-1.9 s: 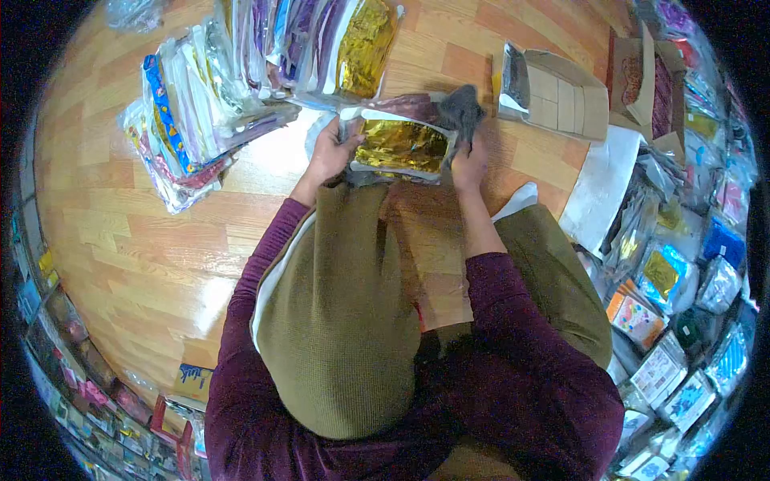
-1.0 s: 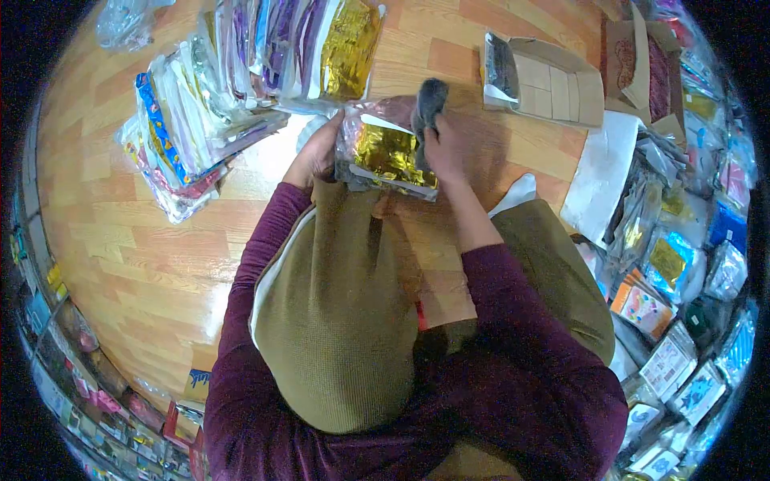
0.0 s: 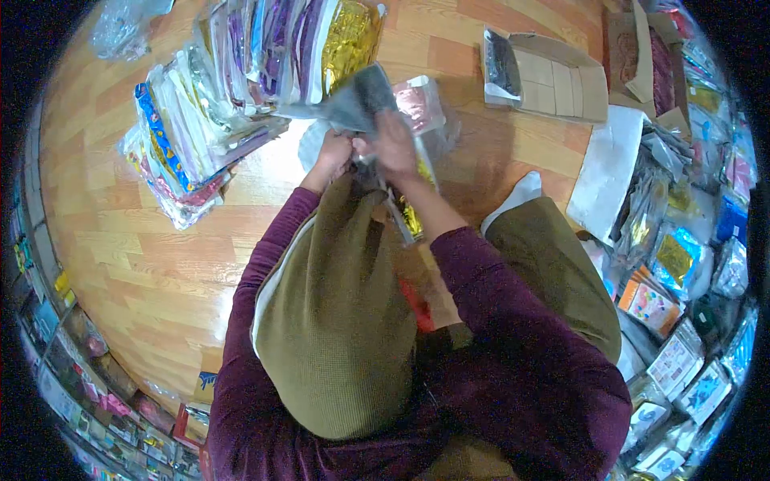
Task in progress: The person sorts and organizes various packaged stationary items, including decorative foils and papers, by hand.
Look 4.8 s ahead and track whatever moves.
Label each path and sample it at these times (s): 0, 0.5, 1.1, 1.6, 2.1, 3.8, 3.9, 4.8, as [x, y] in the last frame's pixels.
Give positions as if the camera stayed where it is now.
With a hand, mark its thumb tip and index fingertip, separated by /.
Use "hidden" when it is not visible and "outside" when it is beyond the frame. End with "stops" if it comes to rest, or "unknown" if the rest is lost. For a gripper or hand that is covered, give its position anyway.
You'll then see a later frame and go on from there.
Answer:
grey wiping cloth: [361, 99] [453, 137] [407, 105] [526, 169] [524, 161] stops
gold foil packet: [413, 207] [413, 207] [413, 207] [413, 207] [437, 209] [398, 101] [457, 91] [512, 66]
pink foil packet: [411, 108] [395, 125] [395, 130] [389, 113] [387, 109] [365, 58] [421, 41] [528, 65]
left hand: [349, 133]/[358, 129] [359, 127]/[361, 136] [363, 137]/[361, 134] [347, 129]/[351, 128] [348, 127]/[348, 120] [325, 143]/[319, 113] [357, 128]/[357, 90] [349, 139]/[353, 128]
right hand: [376, 141]/[374, 116] [476, 160]/[481, 141] [417, 137]/[411, 117] [539, 184]/[541, 184] [449, 201]/[469, 196] [426, 110]/[448, 83] [490, 109]/[510, 91] [523, 113]/[539, 91]

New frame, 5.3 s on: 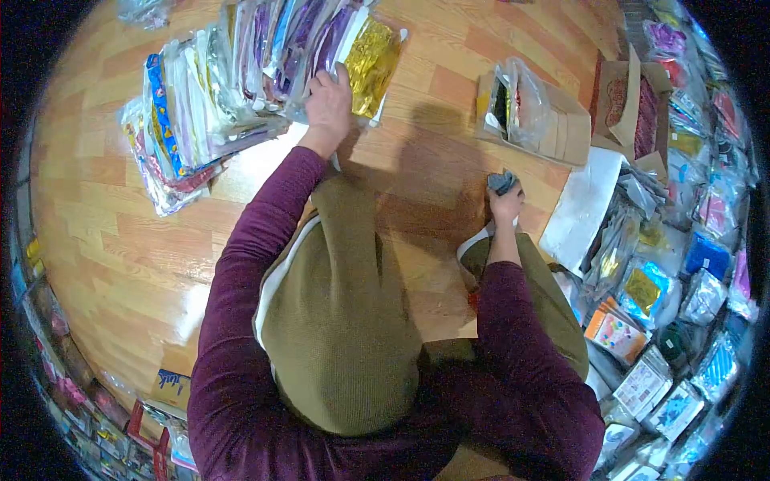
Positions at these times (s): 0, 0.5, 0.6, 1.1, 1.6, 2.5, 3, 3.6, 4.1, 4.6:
grey wiping cloth: [502, 183] [484, 194] [474, 191] [435, 158] [425, 145] [389, 145] [448, 167] [477, 183] stops
gold foil packet: [372, 67] [378, 94] [372, 90] [403, 158] [404, 158] [396, 155] [391, 156] [440, 160] [561, 130] [523, 114]
left hand: [336, 96]/[336, 65] [331, 108]/[336, 93] [321, 95]/[328, 81] [362, 148]/[365, 141] [360, 157]/[370, 144] [349, 178]/[351, 177] [349, 176]/[356, 175] [349, 136]/[358, 122] [346, 137]/[351, 133] [341, 136]/[335, 123]
right hand: [491, 191]/[520, 180] [481, 193]/[488, 187] [471, 192]/[479, 187] [433, 177]/[441, 157] [420, 160]/[416, 144] [396, 169]/[389, 145] [440, 179]/[449, 168] [494, 191]/[502, 185] [562, 157]/[571, 151] [507, 145]/[521, 126]

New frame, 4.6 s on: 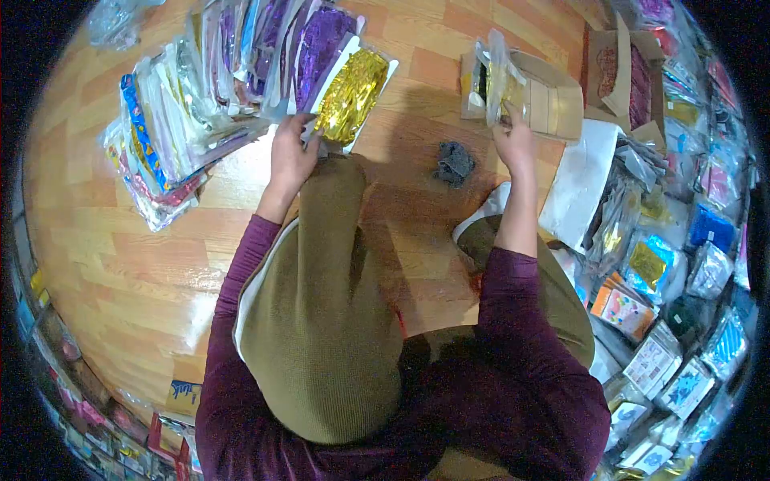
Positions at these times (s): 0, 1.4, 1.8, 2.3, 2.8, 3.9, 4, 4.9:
grey wiping cloth: [454, 162] [370, 136] [388, 134] [368, 149] [451, 146] [372, 105] [391, 102] [434, 148]
gold foil packet: [351, 95] [378, 125] [385, 151] [388, 148] [398, 128] [347, 136] [346, 134] [518, 96]
left hand: [318, 131]/[312, 119] [348, 162]/[349, 158] [343, 165]/[347, 153] [340, 159]/[345, 152] [346, 140]/[352, 130] [312, 154]/[309, 150] [311, 155]/[308, 152] [338, 135]/[345, 117]
right hand: [494, 123]/[508, 102] [383, 148]/[383, 122] [394, 156]/[385, 134] [379, 165]/[372, 139] [454, 157]/[456, 138] [375, 137]/[365, 117] [388, 135]/[383, 114] [528, 130]/[531, 130]

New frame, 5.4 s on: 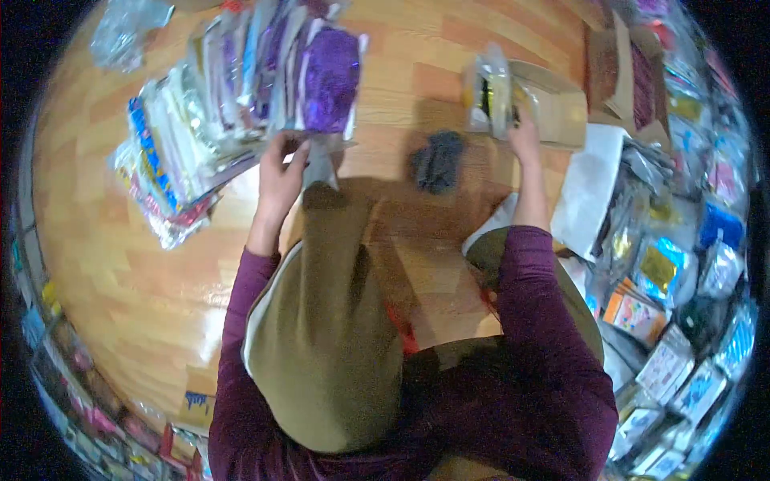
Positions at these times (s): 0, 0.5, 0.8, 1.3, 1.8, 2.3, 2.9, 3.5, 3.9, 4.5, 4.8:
grey wiping cloth: [438, 161] [438, 161] [429, 154] [432, 158] [382, 136] [400, 120] [336, 128] [405, 108] [409, 129] stops
purple foil packet: [331, 79] [331, 79] [333, 80] [370, 145] [377, 141] [374, 143] [386, 137] [375, 144] stops
purple foil packet: hidden hidden hidden [317, 116] [347, 113] [346, 111] [359, 101] [341, 113] [355, 109] stops
left hand: [307, 144]/[304, 139] [323, 137]/[295, 122] [313, 149]/[307, 151] [323, 175]/[322, 171] [323, 156]/[319, 158] [322, 160]/[317, 157] [319, 158]/[316, 160] [320, 159]/[321, 163] [322, 160]/[314, 159] stops
right hand: [511, 117]/[519, 101] [468, 174]/[480, 163] [421, 171]/[441, 145] [431, 178]/[443, 156] [388, 162]/[395, 139] [407, 144]/[404, 117] [343, 156]/[336, 136] [415, 130]/[409, 107] [411, 161]/[403, 140] [417, 156]/[416, 136] [417, 156]/[418, 137]

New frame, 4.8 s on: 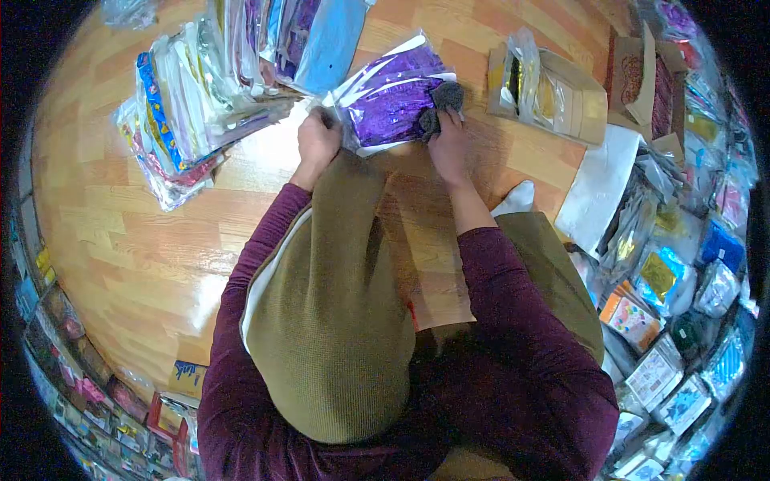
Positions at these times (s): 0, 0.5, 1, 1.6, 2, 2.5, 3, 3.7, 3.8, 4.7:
grey wiping cloth: [442, 103] [451, 109] [467, 132] [376, 100] [379, 81] [364, 114] [462, 95] [387, 186] [391, 200] [403, 190]
purple foil packet: [396, 114] [399, 107] [399, 95] [377, 104] [382, 102] [388, 106] [389, 116] [390, 141] [393, 130] [620, 110]
purple foil packet: [389, 71] [404, 84] stops
left hand: [342, 123]/[328, 120] [349, 107]/[343, 93] [355, 149]/[368, 144] [327, 132]/[321, 140] [336, 136]/[329, 138] [336, 135]/[330, 134] [333, 137]/[328, 138] [335, 134]/[333, 132] [335, 135]/[334, 132] [324, 109]/[331, 106]
right hand: [438, 131]/[441, 112] [446, 132]/[451, 115] [465, 145]/[469, 129] [382, 131]/[385, 105] [386, 106]/[376, 83] [369, 136]/[368, 125] [459, 119]/[467, 97] [392, 203]/[388, 187] [399, 223]/[392, 207] [622, 138]/[615, 127]

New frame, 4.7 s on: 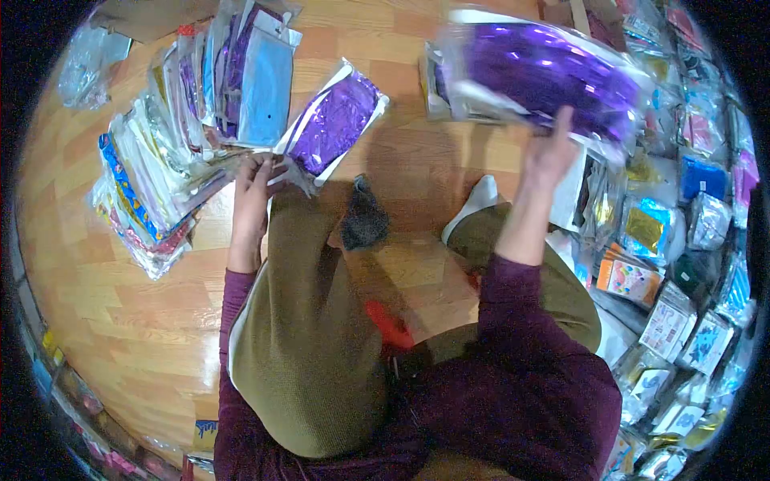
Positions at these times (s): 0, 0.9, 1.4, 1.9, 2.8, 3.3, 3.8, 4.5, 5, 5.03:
grey wiping cloth: [363, 218] [363, 218] [381, 167] [342, 155] [340, 140] [350, 167] [398, 122] [403, 199] [408, 180] [407, 181]
purple foil packet: [547, 79] [482, 83] stops
purple foil packet: [333, 121] [333, 121] [319, 142] [319, 137] [337, 154] [339, 163] [346, 164] [357, 163] stops
left hand: [266, 161]/[272, 156] [291, 164]/[286, 165] [277, 186]/[279, 181] [293, 170]/[289, 175] [296, 181]/[293, 176] [295, 182]/[293, 179] [300, 170]/[295, 149] [322, 178]/[332, 159] [299, 168]/[305, 147] [299, 168]/[306, 146]
right hand: [557, 106]/[549, 98] [394, 186]/[400, 173] [396, 158]/[395, 144] [324, 169]/[311, 152] [349, 150]/[337, 133] [347, 186]/[333, 175] [396, 132]/[402, 113] [405, 211]/[396, 201] [401, 161]/[414, 146] [401, 161]/[412, 150]

